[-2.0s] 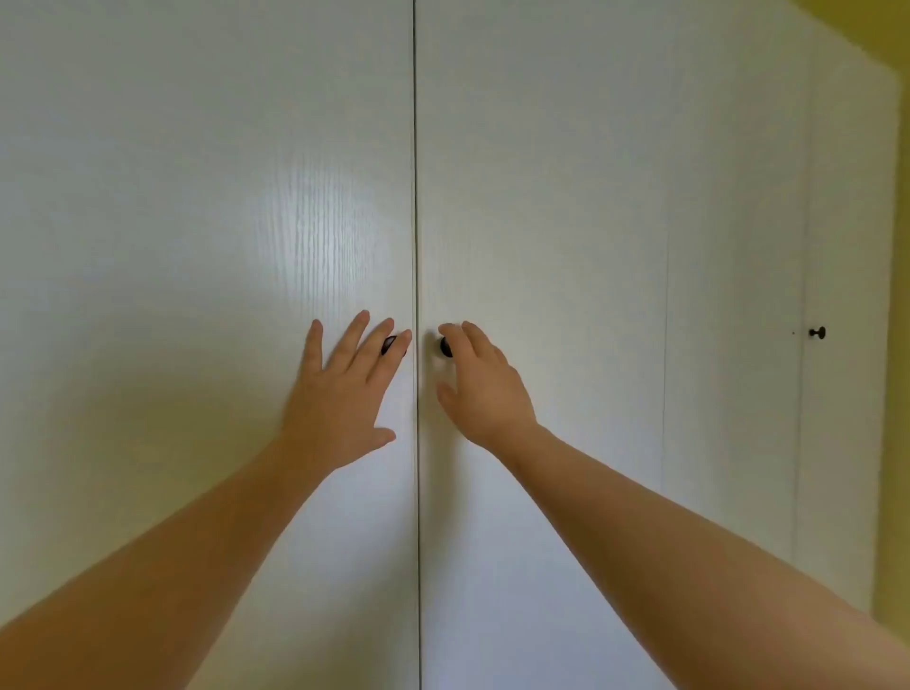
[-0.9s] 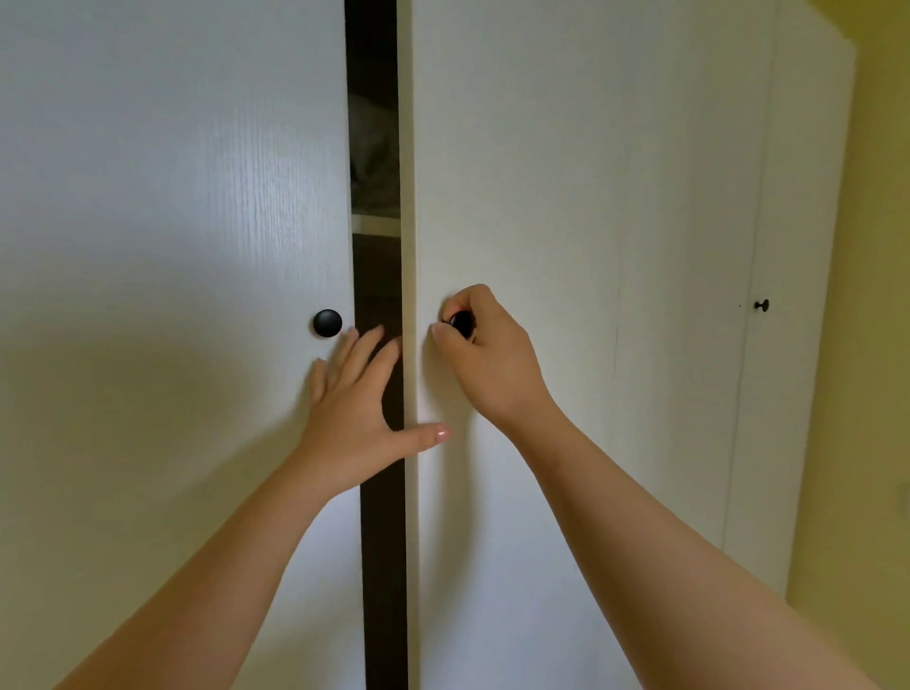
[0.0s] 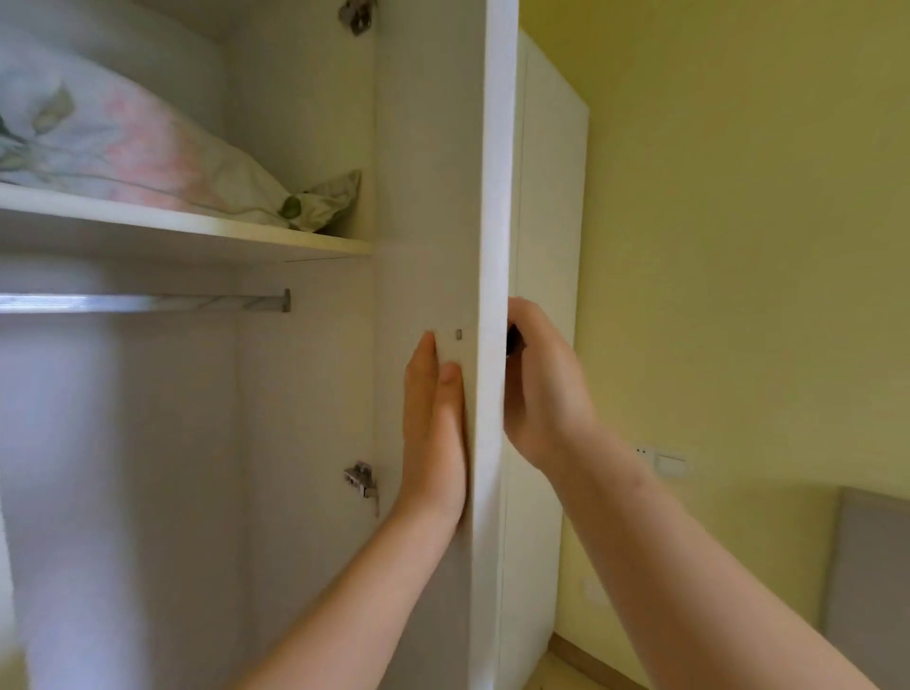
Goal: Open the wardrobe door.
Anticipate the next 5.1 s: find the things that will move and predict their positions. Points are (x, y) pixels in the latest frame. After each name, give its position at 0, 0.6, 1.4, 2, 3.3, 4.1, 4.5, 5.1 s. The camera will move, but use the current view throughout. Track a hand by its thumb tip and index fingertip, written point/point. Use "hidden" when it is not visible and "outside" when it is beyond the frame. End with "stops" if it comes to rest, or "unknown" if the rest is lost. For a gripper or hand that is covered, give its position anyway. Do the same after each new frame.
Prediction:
white wardrobe door with black knob: (444, 341) (520, 335) stops
white wardrobe door with black knob: (9, 626) (9, 626) (9, 626) (9, 626) outside hidden hidden hidden
left hand: (462, 342)/(452, 325) (596, 363)/(545, 326) (571, 361)/(552, 322) (74, 362)/(106, 355) outside unknown
right hand: (481, 315)/(468, 325) (619, 305)/(587, 308) (668, 273)/(685, 259) (230, 330)/(230, 332) (6, 375)/outside unknown

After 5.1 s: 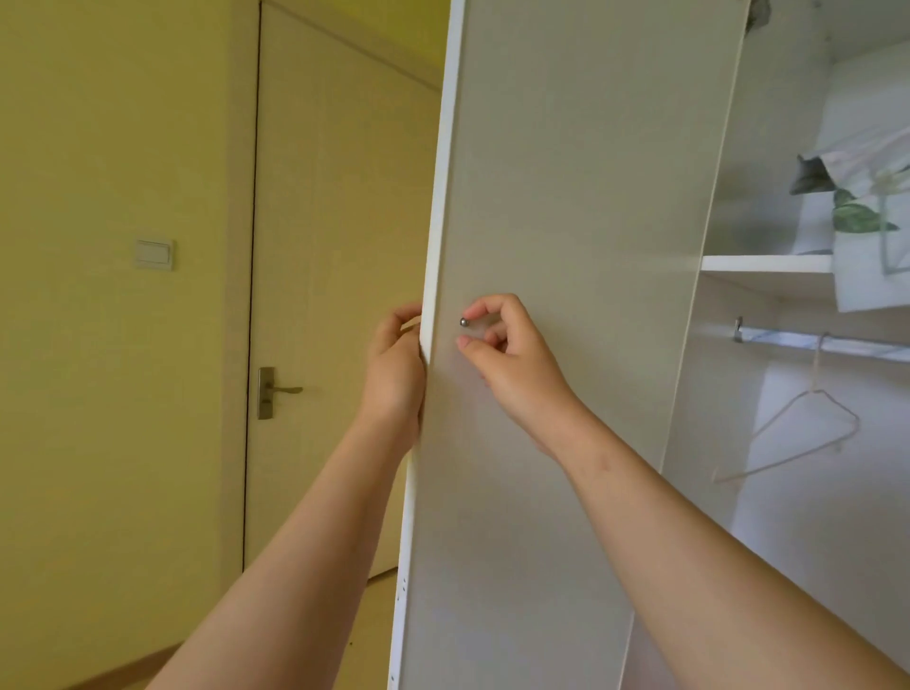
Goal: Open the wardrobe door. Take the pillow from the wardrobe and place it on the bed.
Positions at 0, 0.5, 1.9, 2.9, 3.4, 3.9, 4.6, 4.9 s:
white wardrobe door with black knob: (555, 341) outside stops
floral pillow: (870, 213) (870, 213) outside outside outside outside outside outside
left hand: (431, 336)/(441, 313) (637, 323)/(657, 290) outside outside outside outside outside outside
right hand: (456, 330)/(464, 319) (682, 345)/(684, 332) outside outside outside outside outside outside

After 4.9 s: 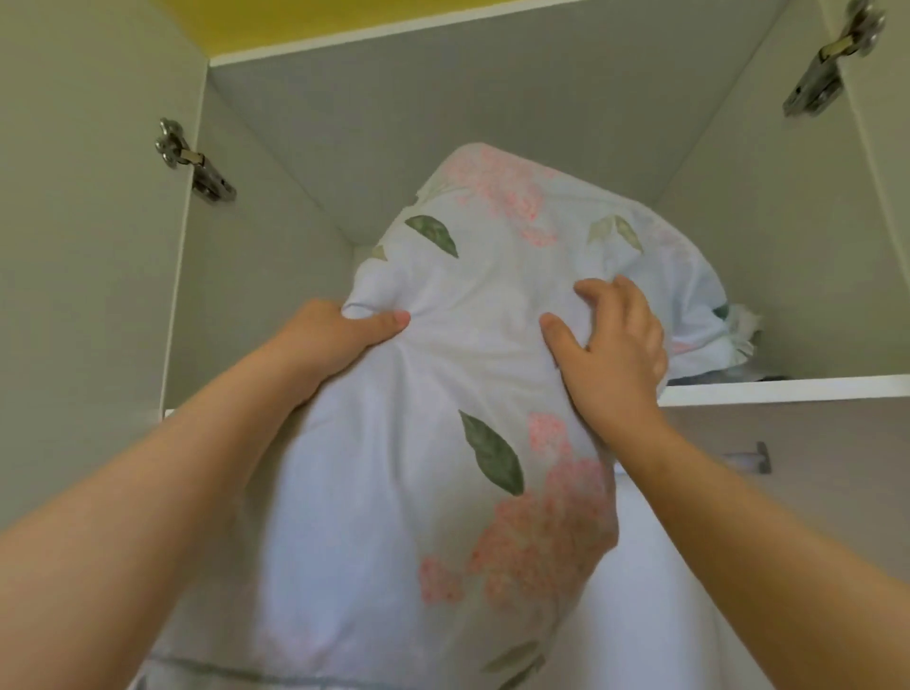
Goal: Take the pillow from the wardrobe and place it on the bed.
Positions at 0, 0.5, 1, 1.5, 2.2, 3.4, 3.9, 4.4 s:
floral pillow: (462, 405) (478, 386) (489, 505) outside outside hidden hidden hidden
left hand: (408, 314)/(370, 326) (424, 301)/(364, 254) (386, 445)/(349, 417) outside/(382, 662) outside unknown
right hand: (545, 316)/(564, 288) (580, 318)/(676, 307) (571, 412)/(649, 367) outside/(691, 676) unknown

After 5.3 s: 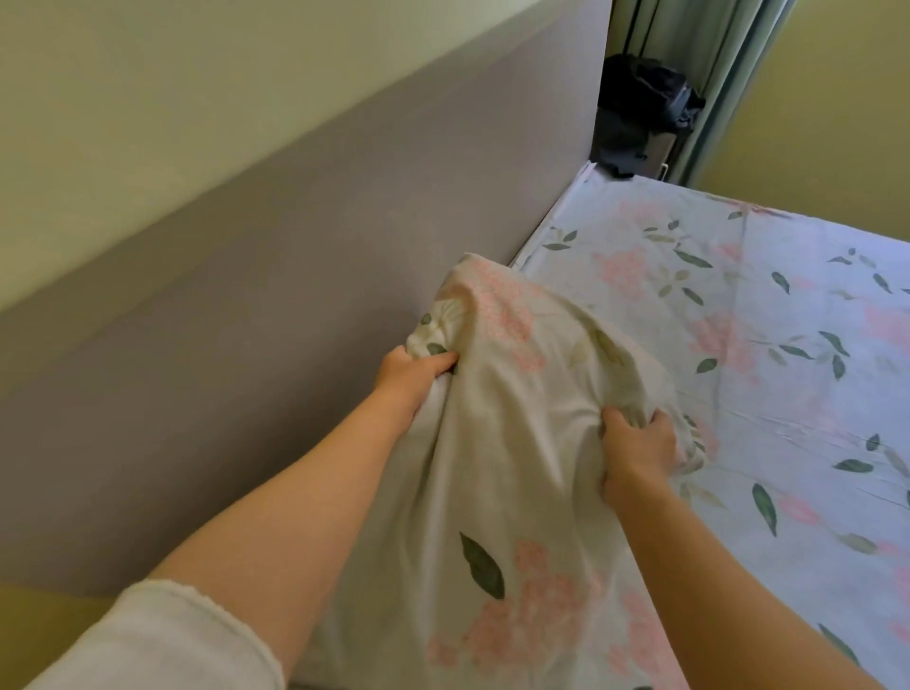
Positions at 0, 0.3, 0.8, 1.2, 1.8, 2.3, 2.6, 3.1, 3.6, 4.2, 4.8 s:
floral pillow: (512, 484) (521, 465) (524, 452) (491, 477) (479, 495) (475, 507) (470, 513) (490, 495) (495, 517) stops
left hand: (457, 351)/(432, 344) (478, 411)/(456, 381) (481, 426)/(431, 395) (437, 420)/(415, 406) (361, 531)/(328, 512) (433, 546)/(411, 506) (437, 558)/(416, 521) (589, 684)/(548, 631) outside outside outside
right hand: (617, 406)/(639, 403) (590, 439)/(626, 422) (553, 441)/(595, 447) (540, 445)/(559, 440) (500, 556)/(530, 566) (526, 626)/(537, 629) (560, 669)/(559, 680) outside outside outside outside

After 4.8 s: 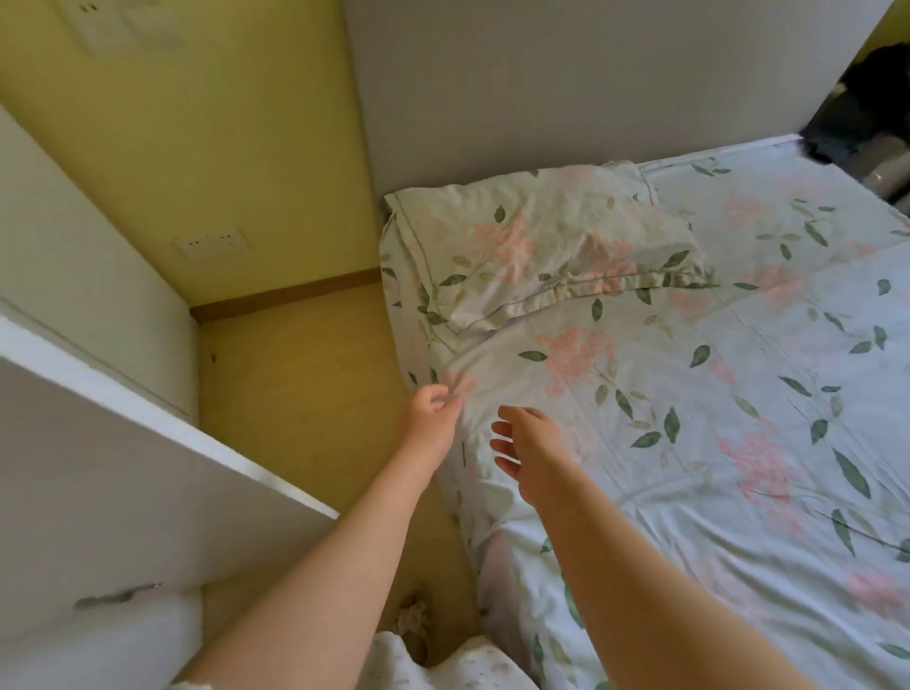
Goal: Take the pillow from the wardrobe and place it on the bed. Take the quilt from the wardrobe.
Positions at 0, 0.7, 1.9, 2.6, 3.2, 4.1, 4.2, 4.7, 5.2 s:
left hand: (457, 390)/(449, 386) (91, 636)/(107, 601) unknown
right hand: (501, 413)/(496, 415) (212, 589)/(201, 607) unknown

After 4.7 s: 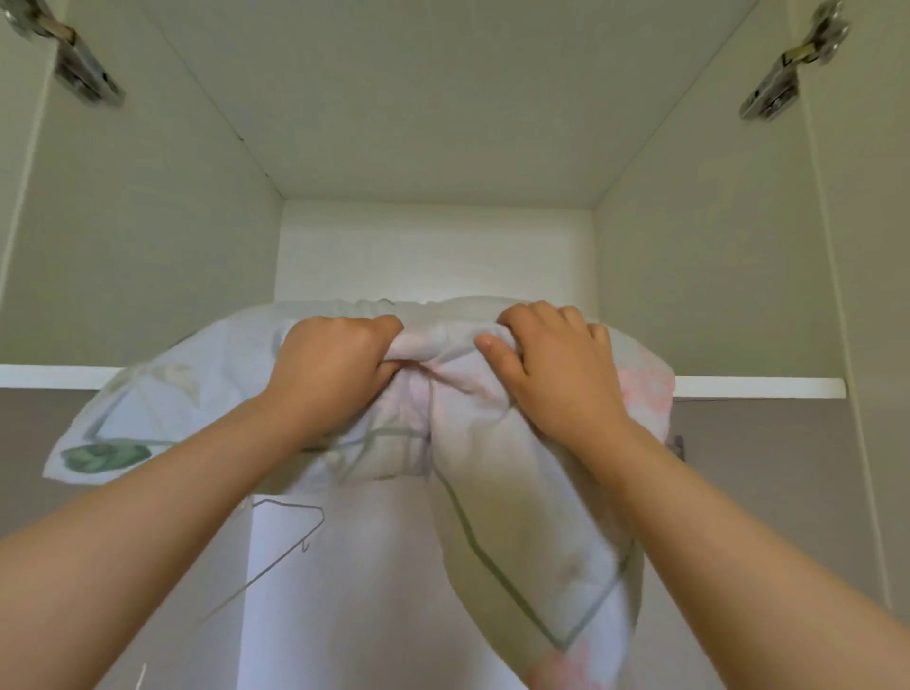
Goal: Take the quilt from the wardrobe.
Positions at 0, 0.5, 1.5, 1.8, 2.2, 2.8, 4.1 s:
folded floral quilt: (434, 405) (438, 489) (456, 478) (439, 458) (449, 442) (496, 394) outside
left hand: (403, 343)/(375, 349) (442, 500)/(413, 485) (430, 308)/(397, 339) (419, 286)/(382, 276) (425, 278)/(383, 264) (384, 217)/(349, 216) (221, 610)/(217, 638)
right hand: (480, 331)/(498, 327) (542, 379)/(612, 433) (503, 234)/(519, 226) (464, 292)/(507, 302) (497, 282)/(520, 317) (530, 343)/(567, 405) (342, 516)/(366, 456)

